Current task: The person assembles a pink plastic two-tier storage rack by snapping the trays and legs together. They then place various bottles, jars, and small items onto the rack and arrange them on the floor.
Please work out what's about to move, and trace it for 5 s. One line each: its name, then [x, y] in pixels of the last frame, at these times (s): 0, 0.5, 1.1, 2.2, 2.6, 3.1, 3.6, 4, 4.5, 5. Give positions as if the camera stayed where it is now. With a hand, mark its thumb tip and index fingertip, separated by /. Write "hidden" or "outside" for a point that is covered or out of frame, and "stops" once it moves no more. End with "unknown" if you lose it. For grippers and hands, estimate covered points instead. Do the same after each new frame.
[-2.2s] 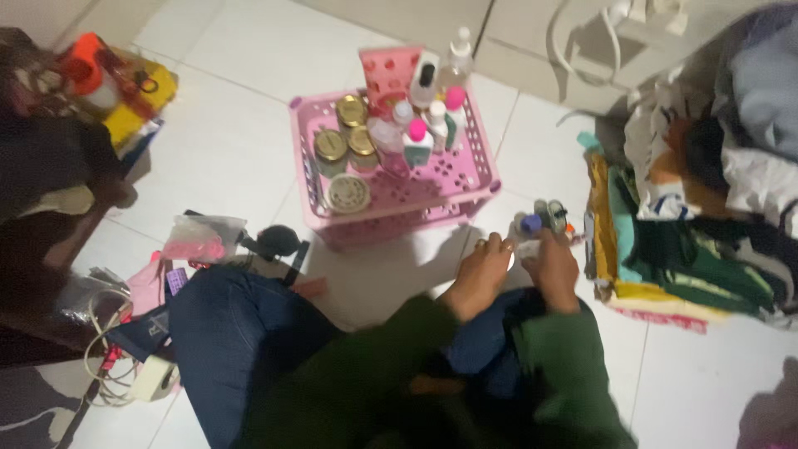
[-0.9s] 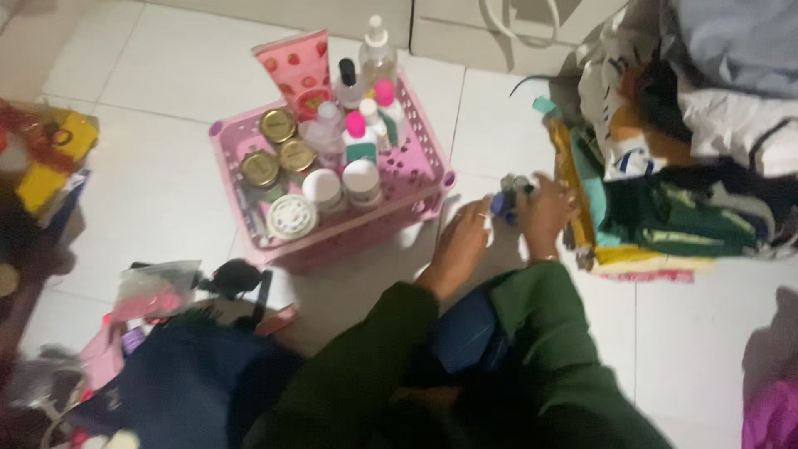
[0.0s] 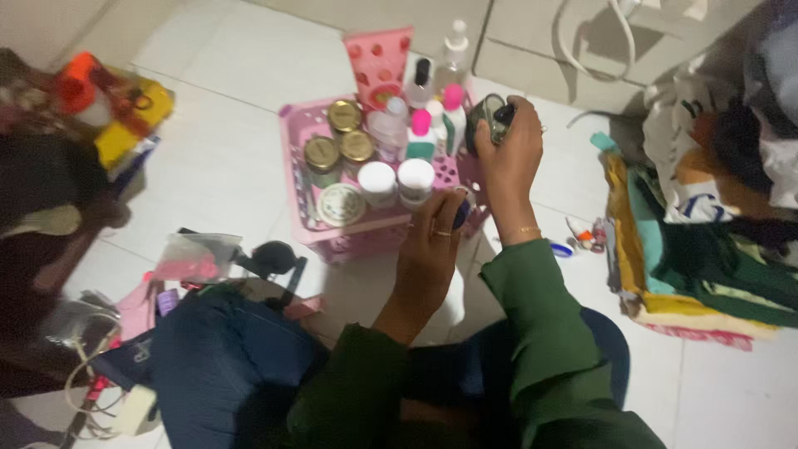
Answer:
dark glass bottle with black cap: [494, 120] [471, 133] stops
small jar with plain blue lid: [460, 212] [462, 185] hidden hidden hidden hidden hidden hidden hidden hidden
small blue Vaseline jar: [560, 249] [554, 250] [547, 250] [453, 156] [448, 149] stops
small orange dropper bottle: [581, 234] [581, 234] [581, 234] [581, 234] [582, 228] [584, 222] [485, 137] hidden hidden hidden
small dark red bottle: [600, 233] [600, 233] [600, 233] [600, 233] [574, 211] [540, 181] [503, 149] [510, 151] [517, 153] [520, 153]
left hand: [460, 227]/[459, 192] [447, 202]/[456, 161] [470, 189]/[473, 170] [437, 242]/[438, 228] [474, 270]/[490, 259] [492, 265]/[502, 244] [484, 150]/[471, 129] [459, 210]/[454, 184] [490, 198]/[485, 192] [491, 178]/[491, 178]
right hand: [483, 120]/[510, 96] [470, 144]/[498, 100] [553, 242]/[549, 233] [456, 182]/[450, 165] [574, 234]/[590, 215] [573, 225]/[574, 219] [489, 159]/[500, 133] [467, 166]/[466, 147] [510, 157]/[538, 135] [517, 156]/[543, 139]

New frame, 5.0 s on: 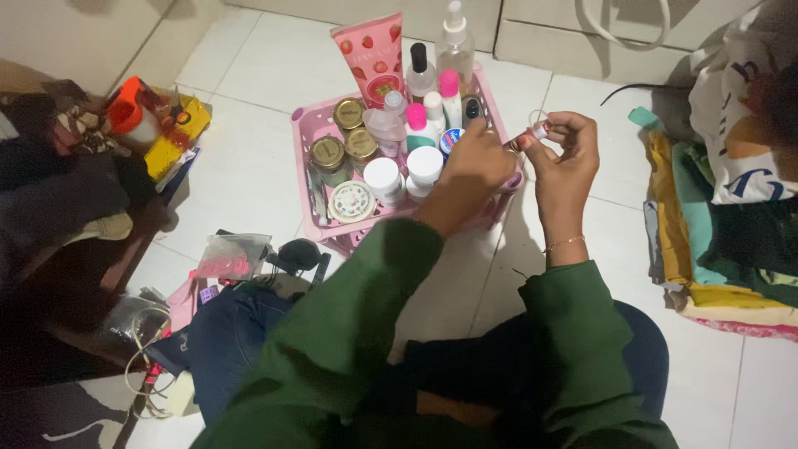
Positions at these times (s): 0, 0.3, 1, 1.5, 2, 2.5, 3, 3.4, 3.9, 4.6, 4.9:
pink two-tier plastic rack: [401, 162] [401, 162] [411, 144] [438, 123] [456, 123] stops
small dark red bottle: [530, 136] [513, 141] [491, 134] stops
clear bag of pink items: [233, 257] [233, 257] [233, 257] [233, 257] [236, 265] [257, 260] [346, 246] [407, 180] hidden hidden hidden
navy blue pouch: [170, 350] [170, 350] [170, 350] [170, 350] [170, 350] [170, 350] [170, 350] [170, 350] [170, 350] [203, 303] [238, 233]
black round-faced watch: hidden hidden hidden hidden hidden hidden [258, 218] [292, 173] stops
small round black pouch: [298, 254] [298, 254] [298, 254] [298, 254] [298, 254] [298, 254] [298, 254] [298, 254] [298, 254] [320, 232] [343, 188]
left hand: [499, 165]/[499, 165] [482, 166]/[478, 159] [315, 205]/[325, 195] [337, 182]/[331, 166] [246, 236]/[219, 219] [238, 253]/[219, 250] [233, 224]/[233, 218] [346, 222]/[352, 224] [205, 274]/[204, 270] [221, 332]/[194, 294] [250, 261]/[225, 233]
right hand: [524, 140]/[551, 118] [510, 144]/[520, 124] [498, 202]/[493, 190] [519, 188]/[518, 176] [326, 266]/[328, 251] [289, 263]/[277, 239] [363, 248]/[362, 248] [423, 188]/[421, 180] [325, 262]/[320, 242] [315, 279]/[290, 261] [323, 233]/[305, 206]

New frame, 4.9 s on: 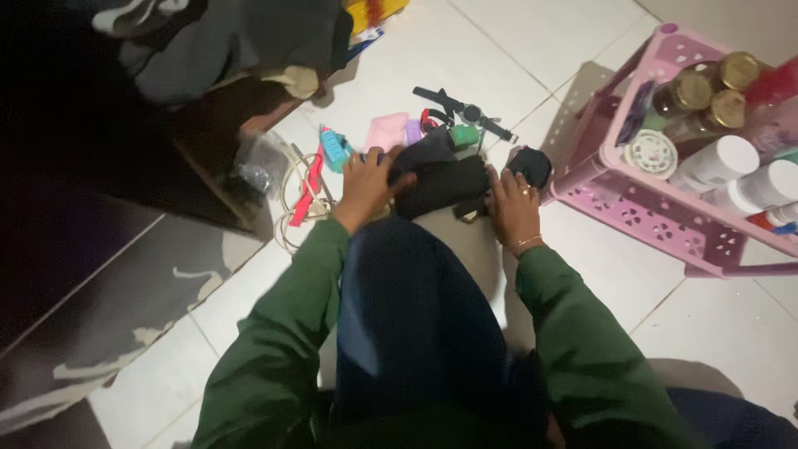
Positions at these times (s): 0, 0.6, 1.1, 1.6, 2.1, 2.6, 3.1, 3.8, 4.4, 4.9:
navy blue pouch: [418, 156] [419, 112] [591, 361] [624, 312] [666, 244] hidden hidden hidden hidden hidden
black glasses case: [444, 185] [437, 198] [644, 270] [679, 281] [684, 253] [675, 243] [694, 237] stops
pink hair roller: [474, 262] [474, 262] [474, 262] [474, 262] [474, 262] [474, 262] [474, 262] [474, 262] [592, 232] [609, 214]
black strap watch with gold face: [471, 210] [471, 210] [471, 210] [471, 210] [471, 210] [471, 210] [471, 210] [488, 246] [506, 238] [549, 220]
left hand: [410, 191]/[401, 148] [430, 139]/[405, 119] [575, 331]/[581, 333] [618, 276]/[626, 270] [671, 220]/[633, 204] [642, 216]/[638, 214] [657, 220]/[664, 204] [484, 234]/[489, 206] [513, 244]/[507, 234] [554, 231]/[552, 234]
right hand: [488, 201]/[492, 166] [454, 216]/[456, 167] [640, 313]/[688, 259] [680, 317]/[700, 284] [716, 236]/[758, 233] [712, 289]/[715, 276] [684, 273]/[679, 290] [571, 262]/[567, 247] [610, 260]/[617, 247] [614, 245]/[616, 216]

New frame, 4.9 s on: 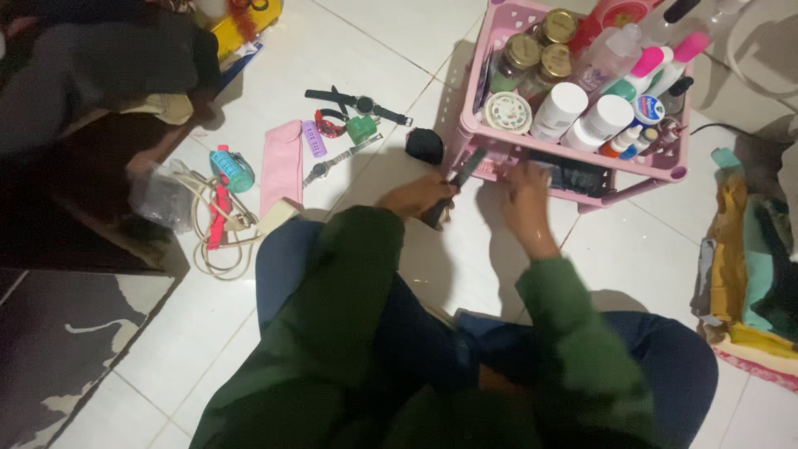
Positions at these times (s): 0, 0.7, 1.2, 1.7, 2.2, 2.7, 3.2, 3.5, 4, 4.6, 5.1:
black strap watch with gold face: [454, 185] [410, 148] [363, 93] [365, 75] [367, 53] [315, 72] [286, 78] [280, 87] [294, 64] [290, 87] [290, 87]
black round-faced watch: [363, 105] [363, 105] [342, 84] [346, 90] [348, 33] [308, 61] [267, 64] [260, 73] [268, 72] [260, 110] [260, 110]
silver metal watch: [332, 163] [346, 157] [355, 153] [299, 115] hidden hidden hidden hidden hidden [247, 100] [247, 100]
red and black wristwatch: [330, 122] [330, 122] [330, 122] [330, 114] [344, 73] [307, 86] [277, 63] [279, 78] [281, 84] [268, 64] [268, 64]
purple hair roller: [314, 138] [314, 138] [314, 138] [314, 138] [314, 138] [313, 126] [311, 112] [311, 103] [332, 127] [328, 134] [496, 157]
pink soft pouch: [282, 166] [282, 166] [282, 166] [282, 166] [282, 166] [282, 166] [282, 166] [282, 166] [282, 166] [282, 166] [276, 135]
teal wristwatch: [238, 175] [238, 175] [238, 175] [238, 175] [238, 175] [238, 175] [238, 175] [238, 175] hidden hidden [223, 157]
blue hair roller: [228, 166] [228, 166] [228, 166] [228, 166] [228, 166] [228, 166] [228, 166] [228, 166] [228, 166] [226, 151] [223, 139]
left hand: [453, 193]/[454, 197] [327, 150]/[317, 158] [340, 152]/[331, 160] [305, 96]/[299, 106] [276, 87]/[291, 99] [294, 74]/[312, 76] [290, 76]/[269, 73] [286, 87]/[270, 84] [272, 80]/[251, 56] [241, 153]/[217, 152] [284, 158]/[275, 146]
right hand: [503, 192]/[497, 166] [399, 165]/[398, 162] [362, 104]/[376, 89] [330, 113]/[344, 105] [337, 77]/[339, 76] [293, 101]/[295, 85] [287, 85]/[283, 62] [320, 108]/[313, 86] [331, 149]/[324, 122] [330, 161]/[320, 138] [369, 142]/[360, 120]

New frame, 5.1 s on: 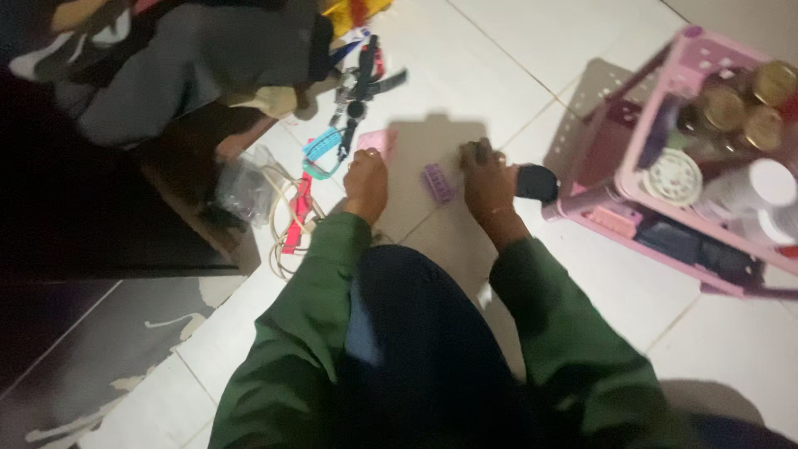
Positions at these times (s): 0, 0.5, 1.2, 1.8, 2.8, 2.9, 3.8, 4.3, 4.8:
pink soft pouch: [375, 147] [412, 151] [565, 243] [599, 169] hidden hidden hidden hidden hidden
hot pink wristwatch: [299, 212] [299, 212] [299, 212] [299, 212] [299, 212] [299, 212] [352, 193] [344, 210] [494, 204]
cream extension cord with socket: [291, 234] [291, 234] [291, 234] [291, 234] [291, 234] [331, 226] [444, 203] [450, 225] [571, 300]
left hand: [379, 171]/[372, 157] [374, 138]/[374, 130] [530, 207]/[515, 186] [545, 144]/[545, 134] [391, 197]/[381, 195] [374, 213]/[365, 210] [385, 227]/[396, 192] [425, 212]/[434, 191] [493, 244]/[499, 206]
right hand: [472, 174]/[467, 148] [434, 228]/[450, 226] [632, 235]/[638, 231] [630, 204]/[628, 192] [552, 235]/[555, 240] [489, 240]/[494, 239] [462, 194]/[449, 194] [464, 215]/[444, 204] [588, 288]/[568, 268]

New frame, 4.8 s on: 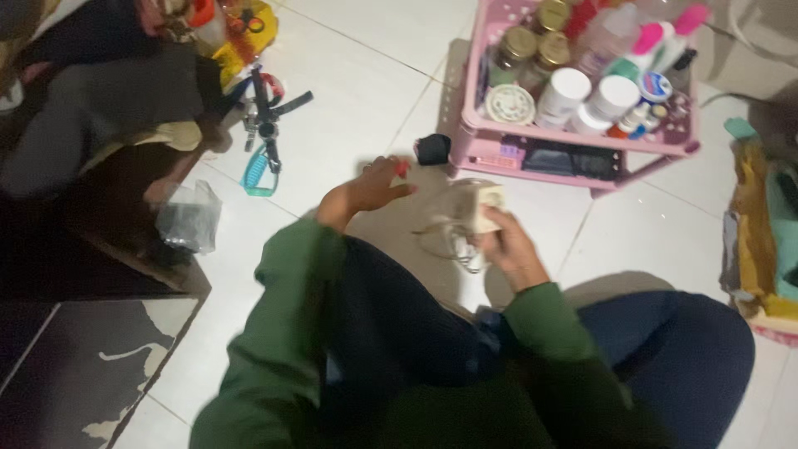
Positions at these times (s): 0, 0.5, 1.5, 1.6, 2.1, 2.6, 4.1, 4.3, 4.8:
hot pink wristwatch: [400, 167] [391, 212] stops
cream extension cord with socket: [471, 218] [578, 211] hidden hidden hidden [528, 148] stops
clear bag of dark items: [190, 218] [190, 218] [190, 218] [190, 218] [190, 218] [190, 218] [190, 218] [204, 227] [465, 178]
left hand: [408, 201]/[404, 167] [528, 218]/[526, 218] [512, 148]/[510, 148] [509, 151]/[507, 150] [499, 172]/[498, 162] [350, 162]/[338, 149] [197, 199]/[127, 194] [211, 221]/[153, 231] [448, 183]/[445, 170]
right hand: [485, 206]/[470, 197] [599, 211]/[582, 186] [538, 151]/[543, 151] [540, 147]/[546, 148] [526, 139]/[540, 149] [432, 203]/[434, 183] [339, 196]/[336, 172] [345, 205]/[341, 186] [462, 176]/[469, 155]

